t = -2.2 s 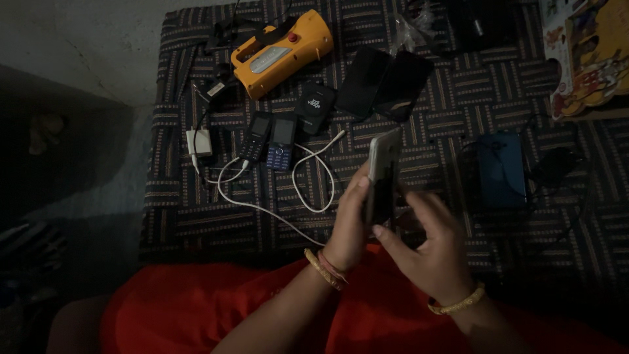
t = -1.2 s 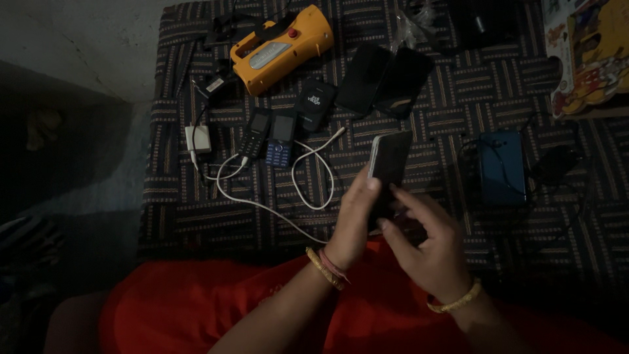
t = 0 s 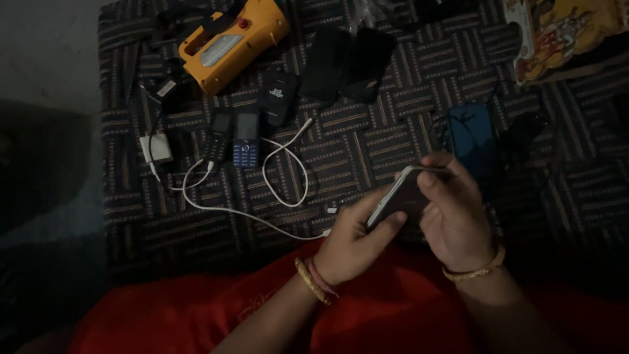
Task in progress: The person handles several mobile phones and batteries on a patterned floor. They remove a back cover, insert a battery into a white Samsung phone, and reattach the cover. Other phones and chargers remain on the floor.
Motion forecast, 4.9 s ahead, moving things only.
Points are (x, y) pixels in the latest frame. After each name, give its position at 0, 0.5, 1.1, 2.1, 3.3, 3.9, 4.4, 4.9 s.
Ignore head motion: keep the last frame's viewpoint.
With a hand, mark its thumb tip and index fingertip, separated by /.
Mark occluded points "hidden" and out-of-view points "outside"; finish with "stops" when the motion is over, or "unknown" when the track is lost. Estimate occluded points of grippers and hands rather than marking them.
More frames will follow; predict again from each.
grey Samsung smartphone with silver rim: (405, 199) (408, 200) (398, 192) (396, 197) (387, 198) (383, 183) (381, 185) (379, 178)
left hand: (400, 219)/(409, 187) (398, 222)/(403, 202) (380, 194)/(380, 189) (380, 197)/(379, 190) (377, 198)/(378, 188) (363, 181)/(361, 168) (367, 179)/(362, 173) (338, 171)/(340, 166)
right hand: (427, 174)/(424, 160) (420, 184)/(422, 171) (400, 190)/(399, 170) (403, 194)/(396, 186) (402, 199)/(394, 183) (397, 183)/(396, 172) (392, 187)/(393, 171) (404, 188)/(407, 174)

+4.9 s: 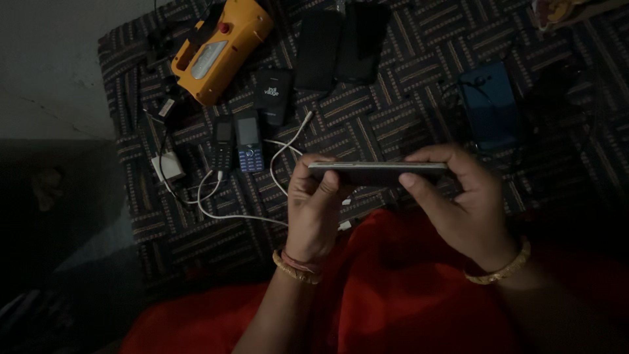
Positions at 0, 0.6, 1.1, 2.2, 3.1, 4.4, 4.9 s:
grey Samsung smartphone with silver rim: (377, 172) (378, 171) (377, 171) (388, 164) (391, 170) (400, 164) (417, 161)
left hand: (333, 171)/(335, 163) (330, 168)/(335, 163) (328, 165)/(335, 162) (340, 158)/(358, 154) (367, 173)/(380, 191) (394, 181)/(405, 203) (388, 191)/(392, 214)
right hand: (406, 179)/(408, 164) (411, 178)/(410, 164) (428, 176)/(412, 163) (415, 170)/(407, 180) (404, 168)/(417, 201) (415, 170)/(415, 205) (434, 150)/(418, 174)

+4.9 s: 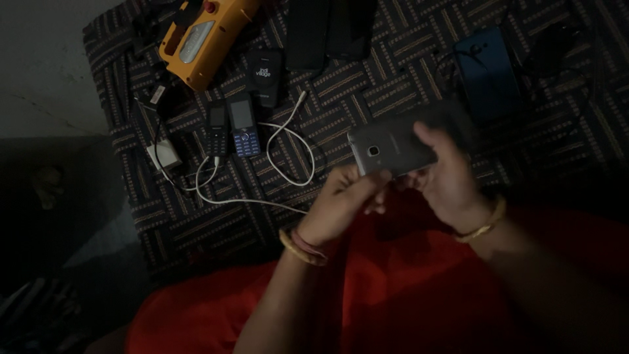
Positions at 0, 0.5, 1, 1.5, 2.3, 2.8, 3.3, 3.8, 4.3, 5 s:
grey Samsung smartphone with silver rim: (408, 141) (356, 151) (355, 159) (362, 168) (347, 176) (353, 183) (359, 175) (357, 166) (369, 154) (367, 162)
left hand: (380, 172)/(384, 195) (309, 134)/(325, 145) (313, 148)/(339, 135) (324, 153)/(347, 164) (301, 143)/(344, 123) (321, 142)/(333, 120) (348, 166)/(328, 115) (345, 162)/(312, 116) (352, 167)/(346, 152) (361, 168)/(356, 154)
right hand: (425, 128)/(410, 153) (379, 196)/(370, 188) (367, 190)/(355, 181) (359, 197)/(351, 189) (346, 207)/(345, 177) (355, 202)/(348, 178) (369, 192)/(354, 170) (366, 185)/(362, 162) (400, 150)/(389, 141) (385, 159)/(378, 148)

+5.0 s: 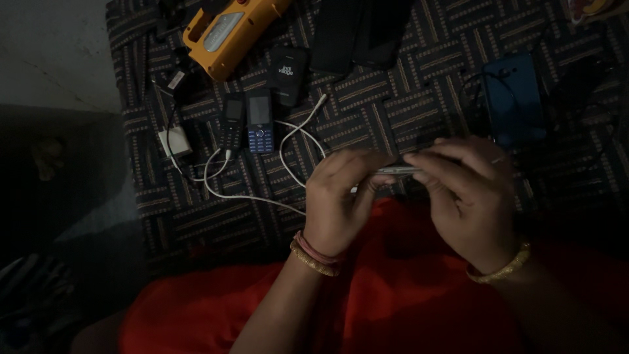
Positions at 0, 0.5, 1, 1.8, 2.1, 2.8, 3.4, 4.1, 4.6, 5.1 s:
grey Samsung smartphone with silver rim: (398, 169) (399, 173) (401, 172) (419, 149) (389, 151) (363, 130) (364, 132) (373, 148) (390, 148) (421, 153)
blue smartphone: (514, 99) (514, 99) (514, 99) (514, 99) (514, 99) (508, 95) (595, 142) (438, 117) (361, 137) (376, 152)
left hand: (391, 174)/(388, 159) (393, 178)/(390, 169) (378, 180)/(381, 182) (394, 165)/(389, 152) (384, 159)/(390, 151) (354, 142)/(370, 139) (355, 144)/(370, 136) (359, 148)/(381, 146) (378, 156)/(388, 154) (375, 156)/(359, 106)
right hand: (417, 168)/(412, 156) (422, 168)/(416, 162) (421, 170)/(415, 161) (449, 141)/(431, 137) (436, 137)/(421, 151) (509, 135)/(556, 89) outside (502, 108)/(511, 88) (424, 148)/(403, 156) (438, 140)/(418, 142)

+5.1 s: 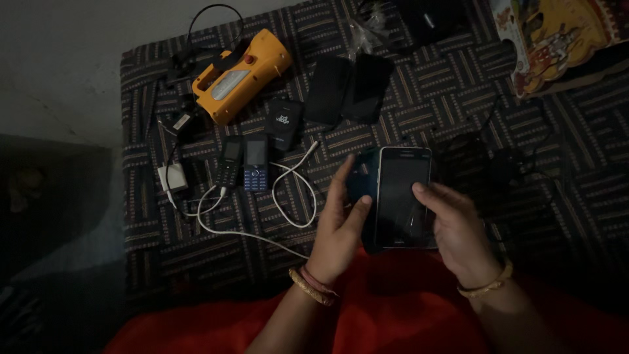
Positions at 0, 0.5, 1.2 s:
grey Samsung smartphone with silver rim: (405, 198) (393, 199) (383, 204)
left hand: (367, 198)/(352, 155) (365, 196)/(353, 159) (357, 190)/(370, 177)
right hand: (419, 187)/(402, 188) (409, 192)/(399, 199) (399, 202)/(389, 198)

